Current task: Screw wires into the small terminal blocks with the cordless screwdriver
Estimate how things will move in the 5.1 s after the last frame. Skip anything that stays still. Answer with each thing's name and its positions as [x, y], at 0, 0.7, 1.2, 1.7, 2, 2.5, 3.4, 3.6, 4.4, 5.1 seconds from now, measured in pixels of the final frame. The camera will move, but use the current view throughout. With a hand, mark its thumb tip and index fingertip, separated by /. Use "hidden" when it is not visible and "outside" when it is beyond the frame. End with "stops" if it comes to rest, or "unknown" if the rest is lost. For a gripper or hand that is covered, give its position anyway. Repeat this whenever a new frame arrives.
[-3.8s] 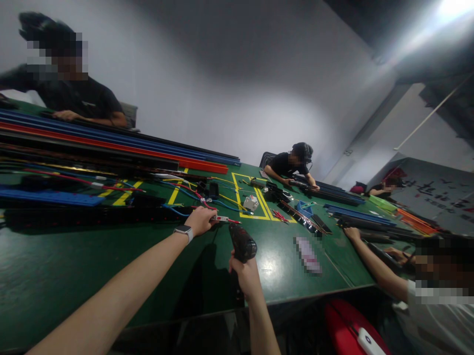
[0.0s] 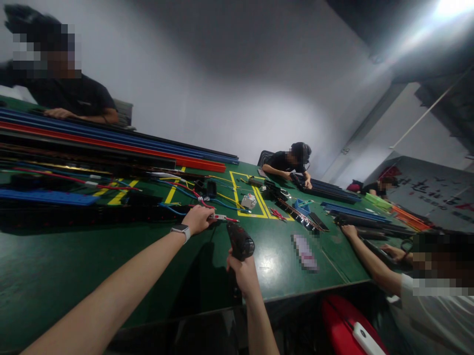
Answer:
black cordless screwdriver: [240, 245] [240, 245] [240, 245] [240, 245] [240, 245] [240, 245] [241, 245] [241, 245] [240, 245] [266, 235]
right hand: [231, 258]/[230, 252] [231, 258]/[229, 254] [231, 258]/[229, 252] [231, 258]/[230, 253] [231, 258]/[230, 253] [232, 258]/[230, 253] [231, 258]/[229, 252] [232, 258]/[230, 253] [232, 259]/[230, 253] [259, 239]/[261, 235]

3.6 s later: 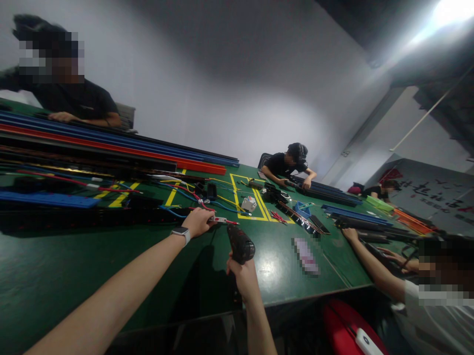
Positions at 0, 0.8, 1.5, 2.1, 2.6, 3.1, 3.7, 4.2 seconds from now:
black cordless screwdriver: [241, 248] [240, 248] [267, 238] [272, 239] stops
white and red terminal block: [219, 220] [220, 219] [219, 219] [218, 218] [219, 219] [218, 220] [218, 223] [206, 236]
long black socket strip with wires: [89, 218] [89, 218] [89, 218] [89, 218] [89, 218] [89, 218] [104, 221] [63, 238]
left hand: [215, 222]/[213, 219] [215, 222]/[213, 219] [214, 221]/[212, 219] [215, 221]/[213, 217] [216, 221]/[214, 216] [213, 223]/[213, 212] [174, 227]/[175, 215] [148, 242]/[150, 228]
right hand: [231, 262]/[230, 256] [232, 262]/[229, 256] [259, 242]/[262, 238] unknown

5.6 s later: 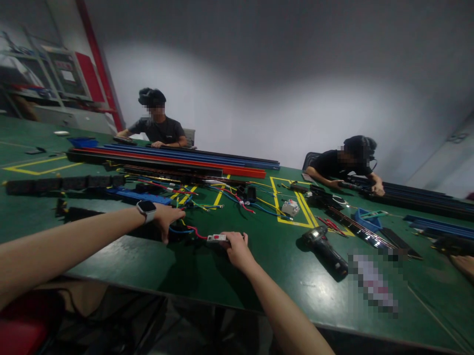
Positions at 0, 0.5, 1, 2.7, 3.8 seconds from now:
blue socket strip with wires: [142, 197] [141, 196] [140, 195] hidden [189, 203]

